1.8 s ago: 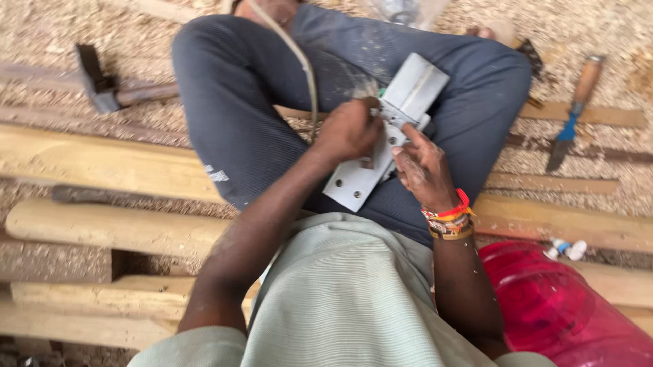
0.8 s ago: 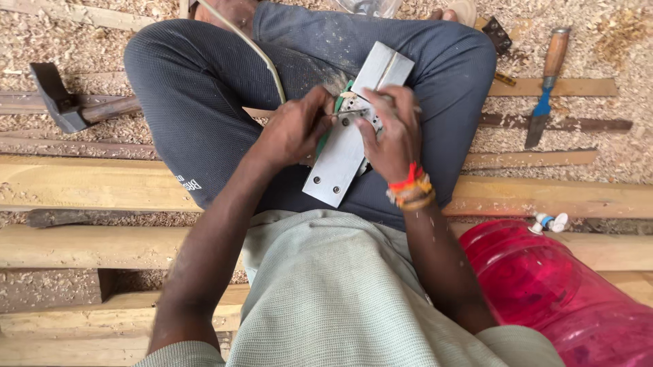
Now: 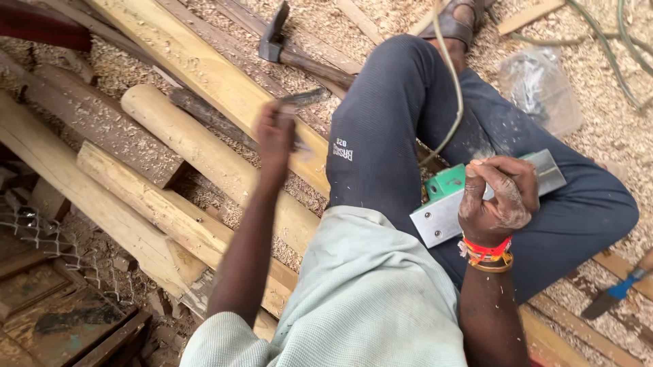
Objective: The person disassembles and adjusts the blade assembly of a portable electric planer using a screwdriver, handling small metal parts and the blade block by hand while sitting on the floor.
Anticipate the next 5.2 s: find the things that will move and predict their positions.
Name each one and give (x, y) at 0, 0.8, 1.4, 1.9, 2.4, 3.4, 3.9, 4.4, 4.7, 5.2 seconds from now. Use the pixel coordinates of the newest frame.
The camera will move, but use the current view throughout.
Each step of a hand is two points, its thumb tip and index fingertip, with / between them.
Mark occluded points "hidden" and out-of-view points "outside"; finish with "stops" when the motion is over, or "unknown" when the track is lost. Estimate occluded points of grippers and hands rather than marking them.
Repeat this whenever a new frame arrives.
green and silver electric planer: (484, 198) (484, 198) (484, 198) (484, 198) (484, 198) (484, 198) (484, 198) (484, 198) (484, 198) (491, 180)
silver slotted planer blade: (304, 98) (240, 110) stops
tarnished slotted planer blade: (301, 149) (348, 152) (492, 180) (494, 108) (492, 112) (514, 168) (513, 167) (515, 167) (520, 167) (512, 172)
left hand: (291, 113)/(291, 110) (326, 117)/(338, 113) (480, 161)/(473, 161) (474, 96)/(469, 110) (471, 99)/(467, 112) (504, 149)/(487, 150) (501, 151)/(489, 149) (495, 162)/(497, 149) (496, 165)/(504, 148) (501, 154)/(492, 150)
right hand: (471, 162)/(474, 166) (424, 182)/(435, 167) (512, 194)/(518, 191) (498, 166)/(517, 162) (470, 164)/(505, 150) (513, 188)/(528, 176) (508, 189)/(530, 178) (503, 191)/(529, 177) (503, 192)/(529, 177) (534, 199)/(548, 190)

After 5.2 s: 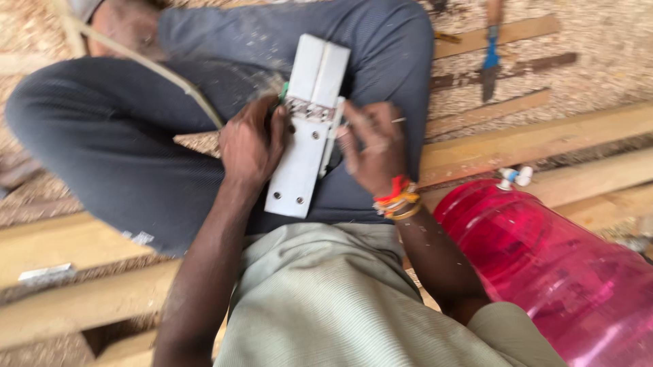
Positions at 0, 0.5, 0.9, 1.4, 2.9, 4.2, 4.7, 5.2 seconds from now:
green and silver electric planer: (305, 126) (305, 126) (303, 123) (297, 126) (298, 113) stops
dark three-hole clamp plate: outside outside outside outside (303, 95) (296, 102) (301, 102) (303, 102)
left hand: (279, 108)/(274, 104) (277, 104)/(265, 132) (274, 113)/(259, 145) (260, 111)/(253, 142) (272, 99)/(274, 104) (269, 105)/(266, 103) (276, 105)/(270, 105) (279, 106)/(273, 107)
right hand: (338, 129)/(344, 104) (336, 142)/(348, 144) (336, 131)/(342, 136) (351, 103)/(346, 103) (321, 93)/(322, 74) (318, 123)/(319, 94) (317, 124)/(324, 93) (319, 125)/(328, 98)

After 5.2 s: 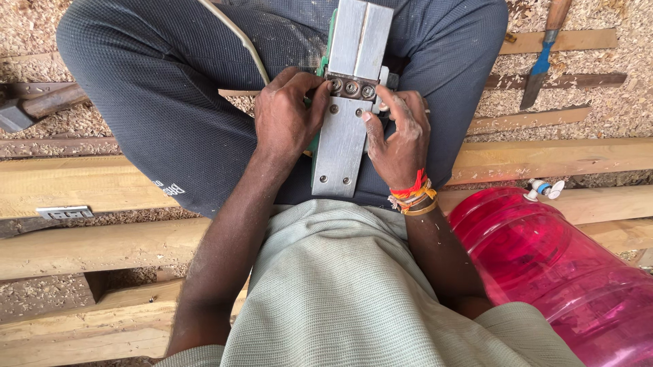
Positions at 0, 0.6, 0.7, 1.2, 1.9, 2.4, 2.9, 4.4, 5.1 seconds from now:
small steel bolt: hidden hidden hidden hidden (326, 134) (371, 103) (365, 91) (379, 105) (379, 107)
left hand: (326, 87)/(319, 87) (325, 88)/(320, 84) (325, 87)/(320, 83) (327, 86)/(322, 83) (325, 132)/(334, 115) (319, 115)/(331, 119) (294, 98)/(309, 106) (331, 80)/(322, 65) (331, 78)/(321, 69)
right hand: (364, 114)/(378, 89) (359, 124)/(373, 98) (361, 124)/(372, 98) (362, 127)/(373, 94) (328, 144)/(331, 130) (371, 111)/(372, 99) (371, 95)/(366, 82) (384, 106)/(375, 80) (386, 108)/(375, 78)

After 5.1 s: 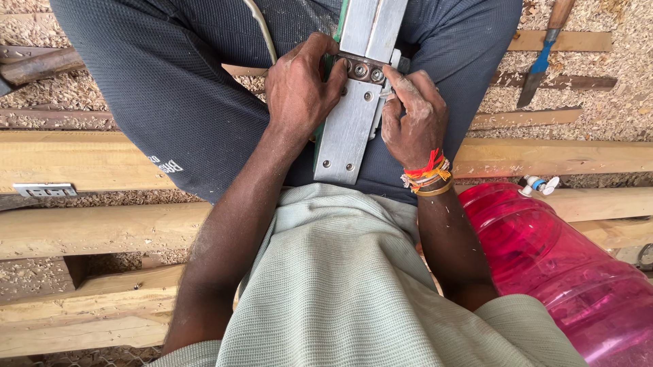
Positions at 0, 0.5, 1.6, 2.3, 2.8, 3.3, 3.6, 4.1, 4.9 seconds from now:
small steel bolt: (389, 95) (387, 94) (387, 100) (380, 79) (373, 81) (371, 79) (373, 77) (370, 77) hidden
left hand: (340, 63)/(330, 53) (340, 64)/(329, 55) (334, 57)/(326, 68) (336, 61)/(327, 69) (337, 63)/(326, 67) (339, 62)/(326, 67) (340, 63)/(327, 68) (336, 63)/(327, 70) (326, 52)/(358, 44)
right hand: (396, 97)/(387, 65) (397, 94)/(386, 63) (395, 102)/(391, 68) (383, 83)/(385, 72) (379, 85)/(378, 74) (375, 84)/(378, 75) (367, 84)/(387, 78) (365, 81)/(384, 80) (333, 76)/(341, 61)

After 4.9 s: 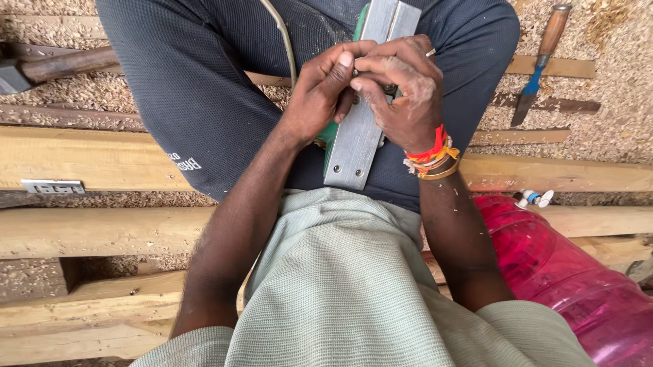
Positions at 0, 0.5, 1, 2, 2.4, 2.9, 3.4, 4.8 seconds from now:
small steel bolt: (355, 73) (374, 75) (372, 74) (378, 75) stops
left hand: (348, 56)/(375, 51) (299, 31)/(312, 21) (302, 31)/(316, 22) (316, 45)/(331, 21) (341, 43)/(345, 52) (353, 56)/(361, 54) (287, 13)/(302, 22) (290, 22)/(296, 25)
right hand: (354, 78)/(363, 64) (383, 81)/(382, 74) (373, 78)/(381, 73) (364, 83)/(382, 66) (389, 61)/(388, 47) (362, 75)/(366, 57) (365, 73)/(361, 63) (461, 82)/(462, 92)

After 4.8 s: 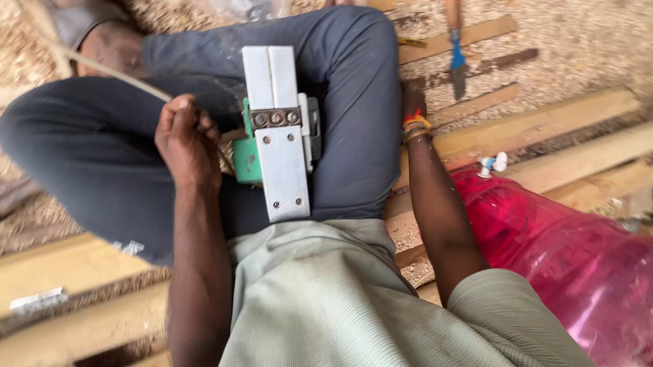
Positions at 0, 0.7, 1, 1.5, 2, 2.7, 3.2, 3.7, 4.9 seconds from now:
small steel bolt: (292, 116) (292, 116) (292, 116) (292, 119) (293, 121) (301, 114) (293, 121) (293, 122) (270, 144)
yellow T-handle socket wrench: (411, 42) (539, 52) (442, 92) (388, 111) (377, 109) (394, 94) (373, 96) (383, 91) (387, 120)
left hand: (185, 100)/(191, 100) (191, 93)/(203, 96) (191, 95)/(202, 95) (191, 93)/(205, 94) (192, 94)/(207, 94) (191, 96)/(205, 96) stops
right hand: (398, 80)/(403, 88) (454, 66)/(448, 57) (336, 117)/(335, 118) (307, 127)/(304, 127) (300, 127)/(299, 126) (311, 125)/(320, 113) (294, 123)/(304, 118) (299, 116)/(306, 107) (288, 135)/(285, 132)

